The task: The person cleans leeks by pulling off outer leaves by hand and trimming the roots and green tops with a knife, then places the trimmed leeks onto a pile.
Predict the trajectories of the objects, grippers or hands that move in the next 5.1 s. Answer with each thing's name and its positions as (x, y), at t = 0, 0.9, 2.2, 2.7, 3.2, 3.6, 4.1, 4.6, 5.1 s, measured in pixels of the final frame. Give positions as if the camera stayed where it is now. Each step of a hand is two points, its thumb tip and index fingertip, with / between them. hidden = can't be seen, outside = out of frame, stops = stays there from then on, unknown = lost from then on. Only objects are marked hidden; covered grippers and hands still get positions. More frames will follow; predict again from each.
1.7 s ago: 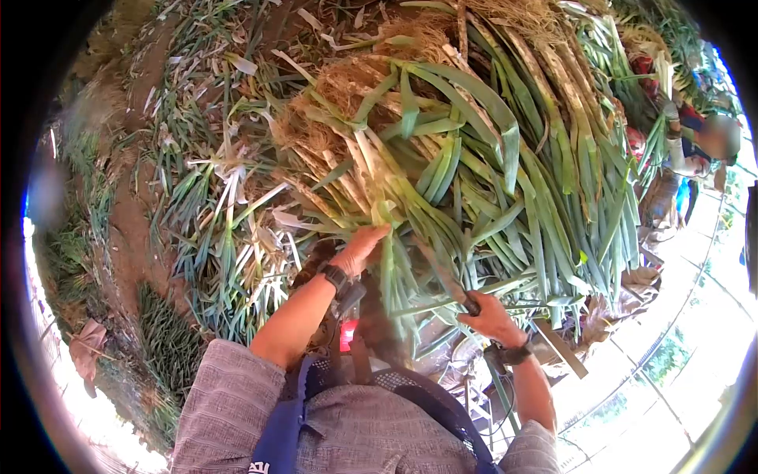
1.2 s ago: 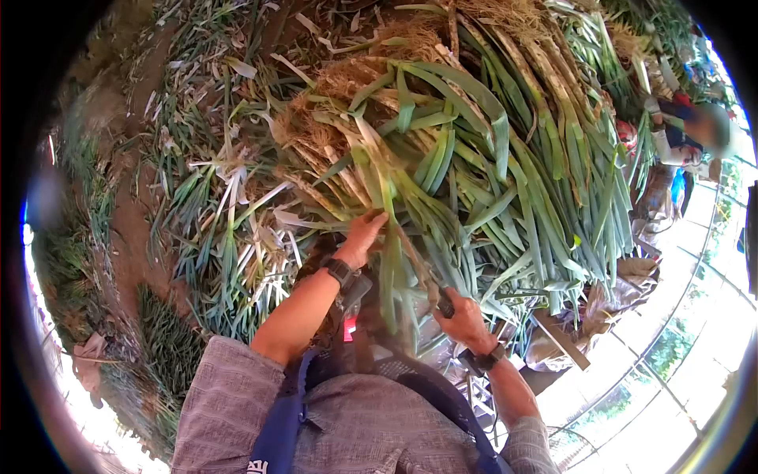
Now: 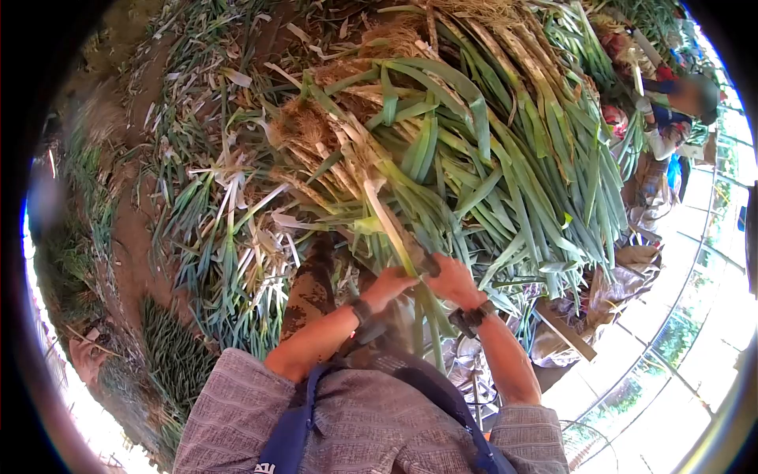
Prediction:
knife with dark handle: (417, 251) (404, 232) (380, 241) (375, 221) (360, 179) (367, 186) (372, 220) (415, 222) (387, 182)
leek: (400, 249) (395, 249) (277, 222) (215, 205) hidden hidden hidden hidden hidden
leek: hidden hidden (353, 198) (353, 198) (351, 188) (364, 206) (366, 249) (261, 202) (205, 220)
left hand: (417, 275)/(418, 274) (412, 280)/(415, 278) (256, 204)/(285, 213) (240, 208)/(242, 214) (356, 188)/(346, 187) (369, 210)/(371, 213) (372, 258)/(378, 260) (252, 193)/(266, 195) (212, 228)/(213, 234)
right hand: (425, 273)/(430, 258) (413, 253)/(419, 241) (394, 263)/(395, 245) (384, 241)/(389, 228) (360, 193)/(370, 184) (367, 201)/(379, 190) (378, 235)/(387, 215) (420, 247)/(431, 236) (397, 204)/(408, 194)

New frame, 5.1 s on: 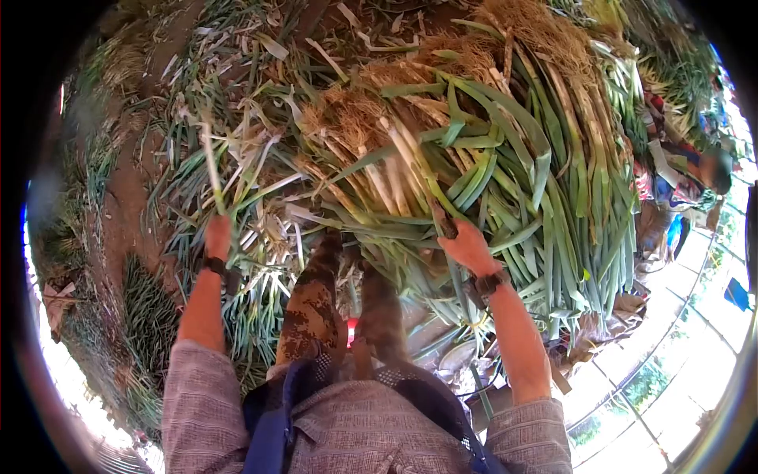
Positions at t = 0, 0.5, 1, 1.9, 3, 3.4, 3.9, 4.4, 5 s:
knife with dark handle: (435, 209) (417, 170) (466, 258) (463, 271) (434, 258) (425, 263) (425, 268) (419, 264) (417, 243)
leek: (424, 184) (424, 184) (424, 184) (408, 195) (386, 211) (383, 206) (395, 220) (388, 220) (401, 257)
left hand: (225, 212)/(225, 218) (368, 228)/(368, 236) (413, 196)/(409, 195) (402, 190)/(405, 197) (378, 190)/(380, 194) (378, 195)/(381, 194) (392, 217)/(395, 216) (391, 221)/(395, 217) (405, 277)/(407, 272)
right hand: (442, 234)/(452, 224) (430, 190)/(436, 188) (473, 286)/(479, 279) (474, 304)/(475, 292) (454, 281)/(458, 270) (439, 290)/(445, 276) (437, 292)/(443, 279) (431, 289)/(440, 278) (421, 263)/(430, 247)

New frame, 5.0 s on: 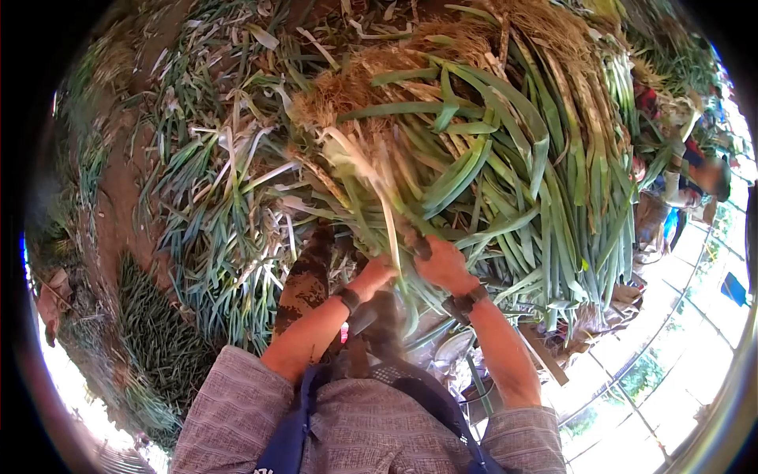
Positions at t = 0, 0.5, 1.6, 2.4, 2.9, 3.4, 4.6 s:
knife with dark handle: (410, 232) (415, 238) (404, 221) (428, 237) (468, 293) (475, 310) (423, 278)
leek: hidden hidden (364, 199) (371, 199) (384, 186) (387, 215) (162, 158)
left hand: (398, 267)/(401, 262) (392, 234)/(384, 231) (345, 174)/(346, 180) (325, 140)/(346, 155) (336, 156)/(355, 141) (389, 202)/(387, 185) (139, 182)/(136, 173)
right hand: (414, 253)/(424, 236) (420, 260)/(429, 246) (412, 234)/(422, 234) (433, 265)/(441, 232) (465, 320)/(482, 289) (478, 333)/(490, 306) (430, 305)/(438, 279)

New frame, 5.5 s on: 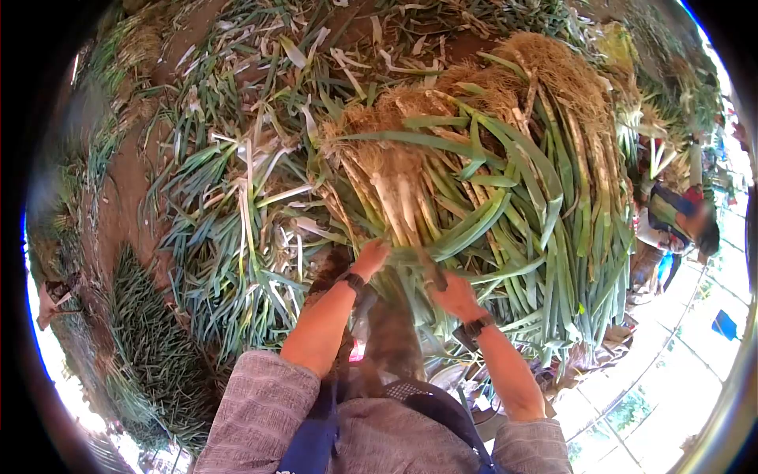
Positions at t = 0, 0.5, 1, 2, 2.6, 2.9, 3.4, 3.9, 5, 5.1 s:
knife with dark handle: (429, 265) (437, 277) (391, 289) (416, 244) (461, 233) (445, 270) (469, 322) (483, 341) (518, 317) (542, 304)
leek: (341, 219) (351, 225) (353, 229) (382, 206) (434, 218) (429, 252) (459, 250) (479, 237) (492, 304) (490, 285)
left hand: (386, 241)/(390, 244) (377, 244)/(376, 241) (360, 237)/(351, 238) (386, 210)/(390, 215) (316, 97)/(295, 91) (434, 250)/(442, 257) (443, 253)/(461, 260) (485, 234)/(484, 221) (494, 257)/(545, 235) (499, 238)/(530, 203)
right hand: (432, 283)/(441, 276) (444, 301)/(450, 291) (402, 313)/(406, 304) (411, 278)/(416, 261) (448, 281)/(444, 271) (441, 309)/(444, 300) (468, 352)/(479, 348) (474, 366)/(487, 353) (504, 342)/(521, 327) (520, 340)/(538, 326)

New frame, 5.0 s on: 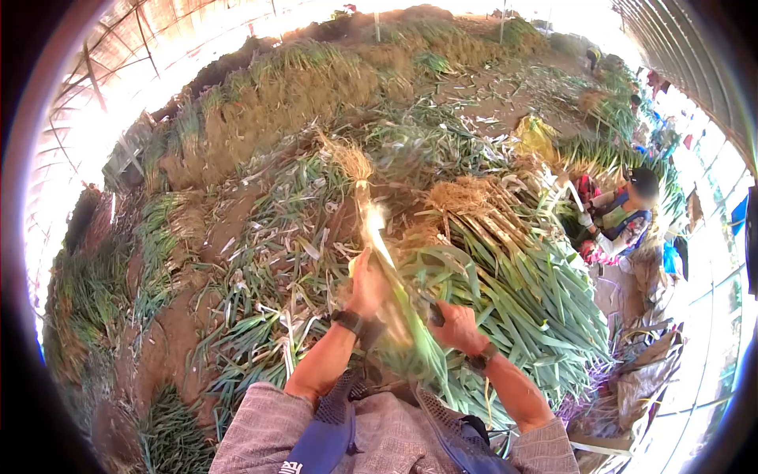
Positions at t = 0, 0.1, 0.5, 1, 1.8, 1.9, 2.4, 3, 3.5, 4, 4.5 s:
knife with dark handle: (428, 299) (426, 280) (431, 278) (427, 276) (406, 295) (410, 284) (395, 269) (393, 274) (415, 276) (472, 308) (457, 308)
leek: (392, 278) (394, 278) (379, 277) (384, 291) (367, 287) (368, 285) (370, 281) (355, 283) (375, 271) (429, 280) (430, 275)
left hand: (365, 245)/(388, 242) (369, 244)/(391, 242) (358, 242)/(382, 256) (381, 259)/(388, 265) (341, 258)/(366, 264) (345, 255)/(368, 263) (344, 248)/(364, 254) (350, 254)/(355, 267) (355, 238)/(378, 251) (420, 258)/(440, 270) (443, 260)/(446, 269)
right hand: (431, 317)/(436, 306) (430, 305)/(440, 297) (434, 298)/(439, 283) (432, 292)/(440, 280) (409, 305)/(419, 297) (410, 299)/(420, 291) (395, 277)/(406, 266) (392, 283)/(404, 277) (411, 288)/(421, 275) (472, 320)/(482, 306) (458, 320)/(470, 295)

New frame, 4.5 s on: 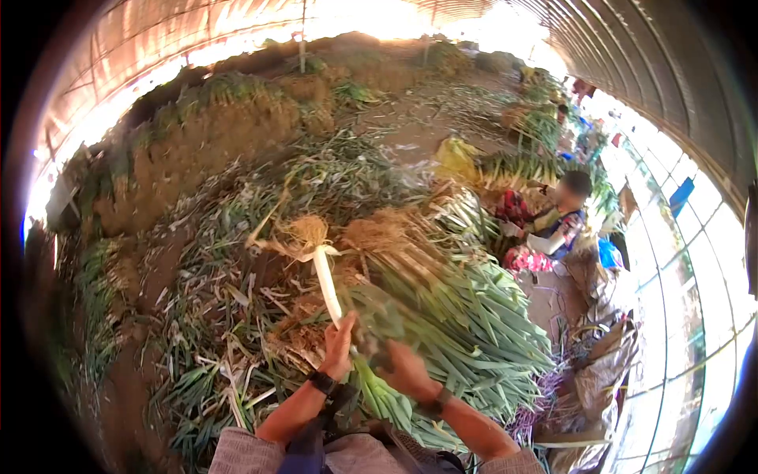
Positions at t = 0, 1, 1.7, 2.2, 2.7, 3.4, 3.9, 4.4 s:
knife with dark handle: (377, 353) (391, 385) (413, 355) (429, 394) (449, 360) (409, 369) (421, 383) (406, 361)
leek: (341, 326) (200, 312) hidden hidden hidden hidden hidden hidden
leek: hidden hidden hidden (359, 310) (381, 336) (376, 330) (393, 368) (387, 362)
left hand: (352, 310)/(357, 319) (161, 256)/(186, 266) (282, 363)/(282, 372) (364, 285)/(352, 297) (413, 396)/(413, 396) (378, 332)/(371, 331) (390, 370)/(394, 377) (385, 358)/(379, 364)
right hand: (379, 365)/(388, 339) (408, 404)/(410, 395) (415, 374)/(422, 370) (437, 411)/(441, 399) (455, 387)/(457, 378) (421, 382)/(422, 373) (431, 396)/(432, 385) (412, 367)/(412, 362)

